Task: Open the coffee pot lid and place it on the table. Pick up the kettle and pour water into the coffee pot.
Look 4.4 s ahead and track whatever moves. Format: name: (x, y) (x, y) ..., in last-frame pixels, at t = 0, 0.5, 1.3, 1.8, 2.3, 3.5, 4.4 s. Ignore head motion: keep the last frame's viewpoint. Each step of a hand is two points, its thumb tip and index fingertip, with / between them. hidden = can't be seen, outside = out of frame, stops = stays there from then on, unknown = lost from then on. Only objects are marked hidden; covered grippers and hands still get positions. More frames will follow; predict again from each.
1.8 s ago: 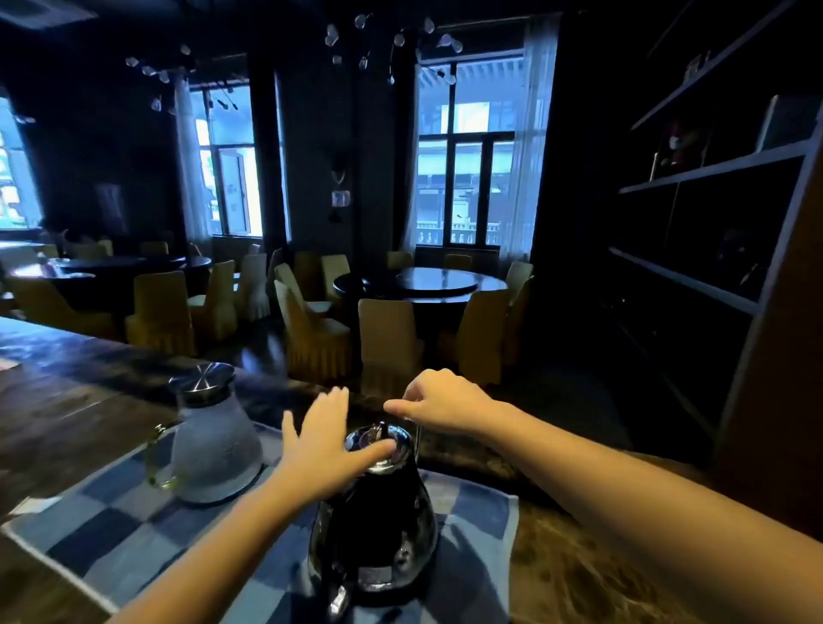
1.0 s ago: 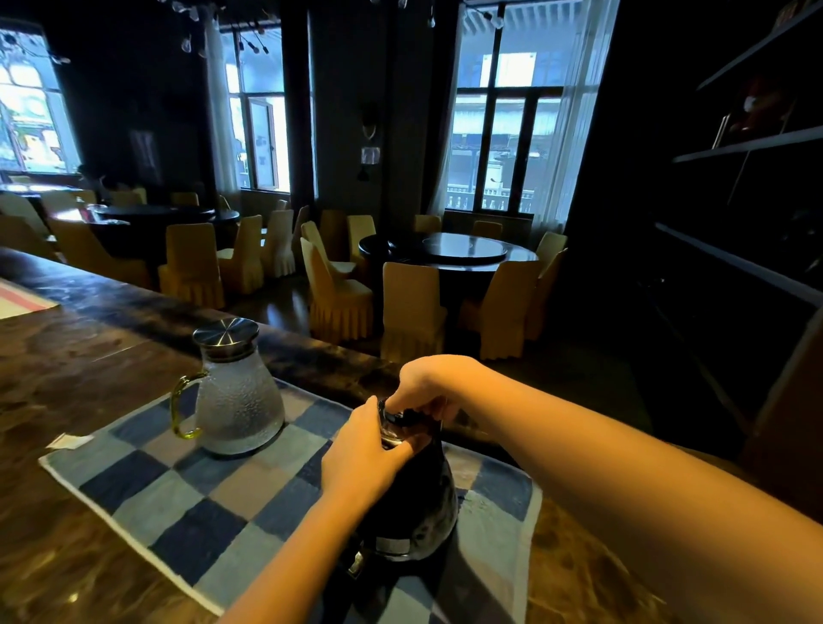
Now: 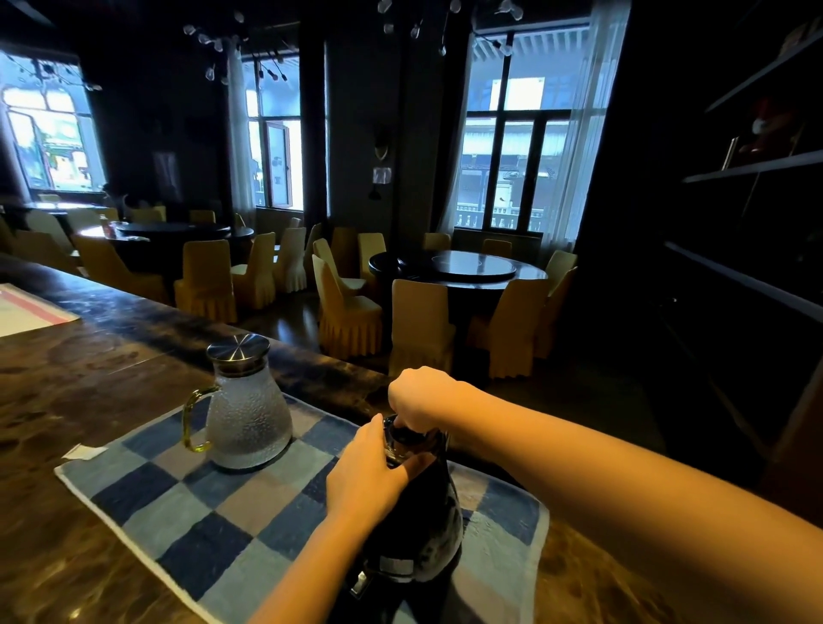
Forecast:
steel coffee pot lid with knob: (413, 437) (412, 425) (493, 433) (570, 522) (558, 536) hidden hidden
glass kettle with yellow handle: (246, 408) (246, 408) (246, 408) (246, 408) (246, 408) (246, 408) (235, 393)
left hand: (432, 450)/(396, 418) (430, 451)/(404, 429) (433, 453)/(393, 423) (433, 453)/(391, 415) (429, 454)/(384, 402) (243, 419)/(215, 362) (177, 414)/(180, 395)
right hand: (393, 417)/(402, 408) (399, 407)/(409, 411) (495, 416)/(508, 430) (567, 501)/(576, 503) (547, 513)/(563, 506) (281, 398)/(296, 354) (203, 391)/(181, 409)

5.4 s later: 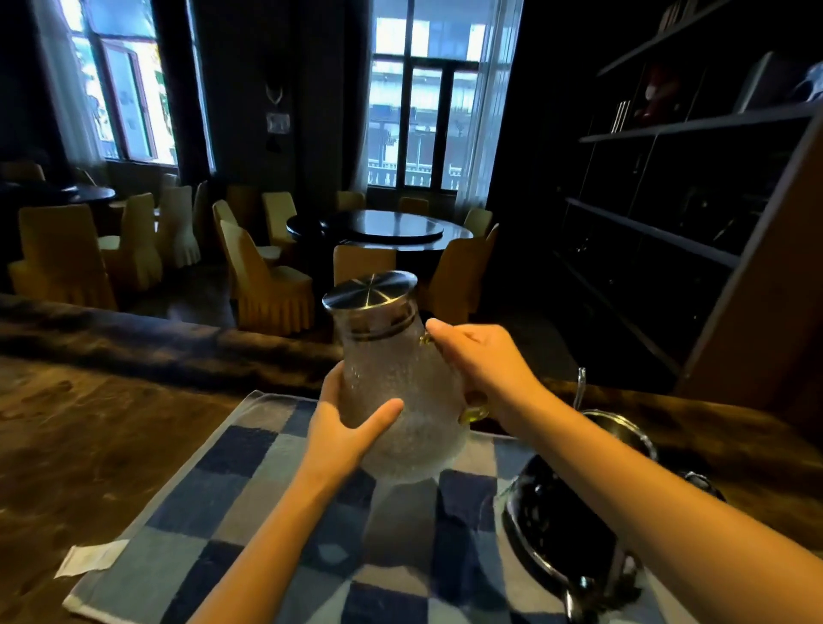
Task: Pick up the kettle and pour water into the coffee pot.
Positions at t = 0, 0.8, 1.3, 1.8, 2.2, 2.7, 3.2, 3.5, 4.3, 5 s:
glass kettle with yellow handle: (397, 383) (781, 392) (759, 430) (756, 412) (724, 403) (725, 404) (727, 405) (725, 405) (738, 408) (762, 447)
left hand: (401, 408)/(361, 354) (814, 393)/(718, 392) (768, 421)/(718, 430) (780, 404)/(746, 413) (721, 394)/(700, 411) (725, 398)/(702, 409) (726, 398)/(698, 410) (723, 399)/(693, 411) (749, 402)/(687, 411) (759, 438)/(686, 446)
right hand: (422, 321)/(441, 365) (749, 283)/(778, 301) (671, 340)/(734, 340) (648, 333)/(692, 322) (623, 338)/(648, 316) (618, 342)/(651, 320) (621, 342)/(654, 320) (618, 345)/(648, 321) (623, 342)/(648, 317) (690, 354)/(723, 356)

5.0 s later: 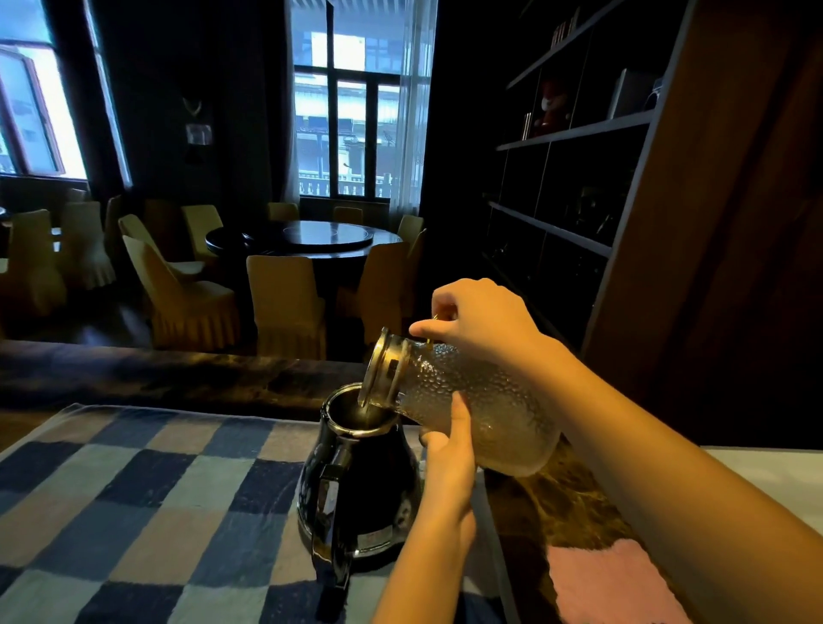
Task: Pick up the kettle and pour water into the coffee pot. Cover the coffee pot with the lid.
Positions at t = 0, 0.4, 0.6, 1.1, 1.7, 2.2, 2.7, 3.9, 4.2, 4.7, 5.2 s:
glass kettle with yellow handle: (465, 398) (484, 430) (494, 433) (447, 344) (189, 317) (120, 395) (119, 417) (158, 429) stops
left hand: (462, 390)/(444, 408) (483, 424)/(449, 407) (490, 424)/(461, 401) (432, 318)/(424, 291) (201, 302)/(218, 267) (128, 382)/(153, 340) (113, 426)/(140, 385) (205, 390)/(189, 311) (335, 427)/(317, 344) (395, 443)/(341, 363) (387, 436)/(339, 384)
right hand: (404, 320)/(437, 320) (483, 346)/(514, 376) (516, 348)/(525, 384) (502, 266)/(473, 305) (192, 292)/(193, 320) (114, 393)/(115, 404) (88, 449)/(113, 451) (242, 383)/(250, 334) (351, 367)/(359, 319) (455, 422)/(462, 379) (488, 443)/(488, 436)

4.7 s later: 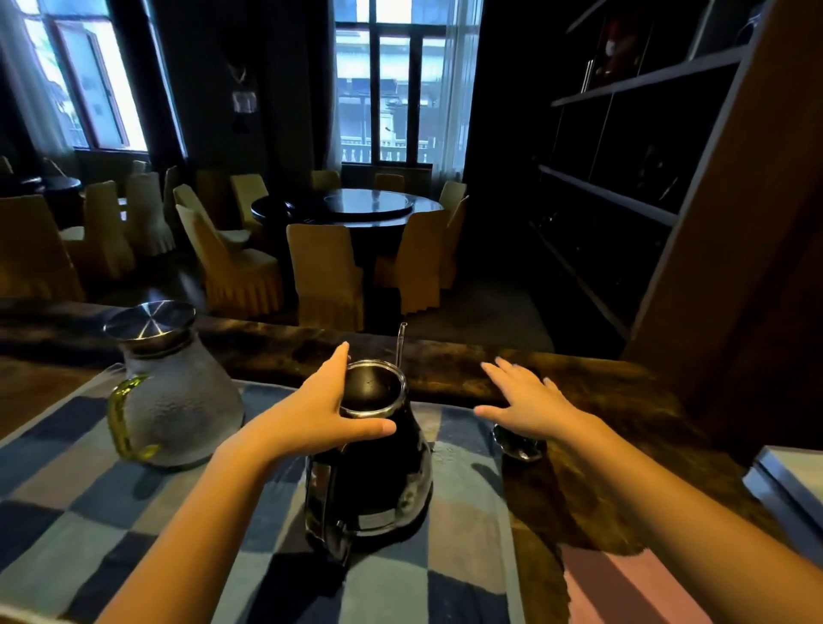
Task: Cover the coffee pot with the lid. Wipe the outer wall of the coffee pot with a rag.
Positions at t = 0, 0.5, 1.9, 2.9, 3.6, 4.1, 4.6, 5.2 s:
steel coffee pot lid with knob: (518, 443) (517, 441) (357, 392) (365, 391) (368, 383) stops
pink and green rag: (626, 589) (626, 589) (626, 589) (626, 589) (626, 589) outside (597, 447) (426, 433)
left hand: (396, 428)/(348, 339) (391, 419)/(346, 361) (389, 417)/(352, 369) (390, 415)/(351, 370) (390, 417)/(348, 371) (394, 423)/(359, 375) (412, 418)/(361, 336) (417, 416)/(358, 338)
right hand: (472, 406)/(483, 359) (509, 429)/(510, 421) (343, 372)/(354, 359) (345, 370)/(349, 359) (375, 354)/(381, 357) (615, 607)/(607, 563) (584, 429)/(576, 419) (431, 380)/(416, 419)

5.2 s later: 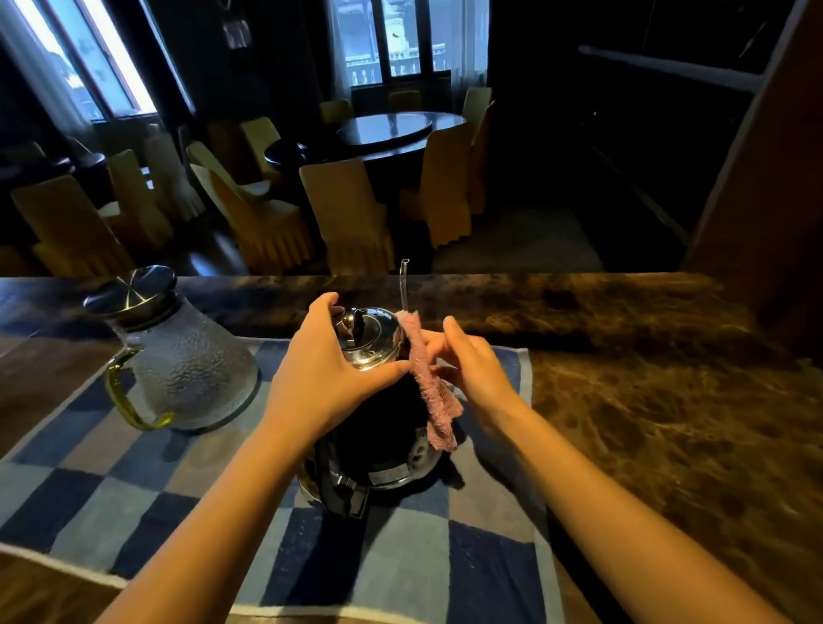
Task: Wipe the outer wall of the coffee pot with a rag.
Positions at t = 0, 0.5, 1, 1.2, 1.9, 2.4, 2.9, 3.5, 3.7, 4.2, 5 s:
pink and green rag: (431, 383) (411, 417) (414, 418) (417, 354) (420, 425) (417, 434) (424, 432) (419, 431) (407, 418) (411, 423) (431, 470)
left hand: (413, 368)/(343, 284) (417, 369)/(345, 282) (401, 340)/(339, 281) (396, 335)/(339, 282) (390, 331)/(338, 281) (389, 329)/(341, 282) (387, 330)/(344, 283) (385, 329)/(343, 283) (383, 327)/(344, 283) (382, 327)/(340, 283) (392, 331)/(338, 283)
right hand: (436, 322)/(421, 367) (403, 407)/(422, 354) (392, 428)/(427, 373) (424, 350)/(411, 328) (429, 415)/(445, 375) (430, 415)/(442, 375) (410, 423)/(434, 377) (362, 417)/(413, 367) (427, 344)/(405, 327) (418, 317)/(381, 315) (439, 362)/(411, 354)

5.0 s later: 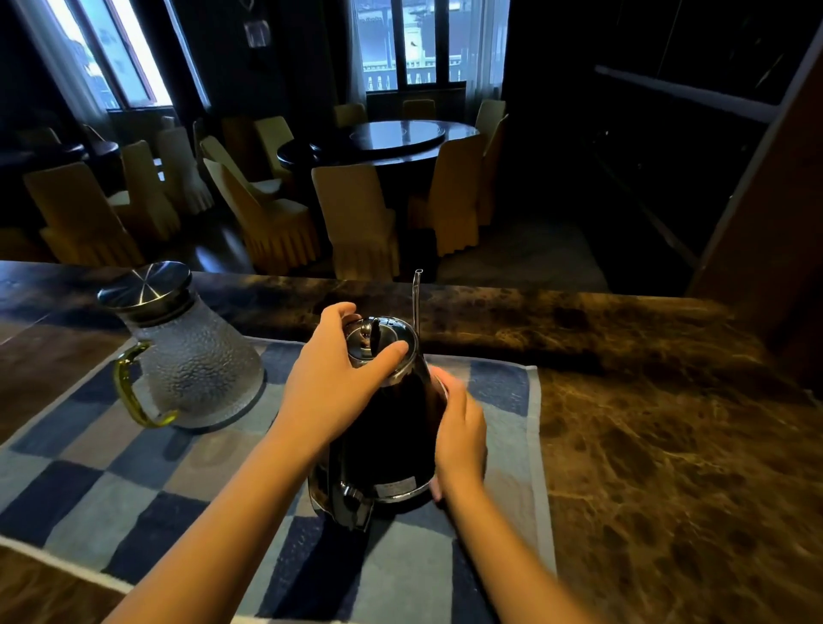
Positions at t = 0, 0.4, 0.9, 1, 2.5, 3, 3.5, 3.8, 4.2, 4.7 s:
pink and green rag: (437, 486) (431, 414) (418, 418) (438, 425) (479, 440) (412, 487) (396, 494) (407, 443) (390, 443) (430, 485)
left hand: (409, 344)/(356, 292) (422, 360)/(362, 304) (422, 359)/(362, 307) (421, 359)/(362, 306) (420, 352)/(360, 300) (414, 346)/(362, 303) (387, 324)/(355, 298) (393, 332)/(356, 300) (399, 345)/(357, 299) (393, 348)/(369, 317)
right hand: (451, 376)/(422, 367) (432, 302)/(379, 312) (425, 329)/(396, 308) (430, 330)/(397, 321) (446, 403)/(446, 379) (439, 392)/(429, 367) (425, 413)/(440, 376) (427, 349)/(409, 321) (417, 379)/(418, 351) (452, 406)/(444, 386)

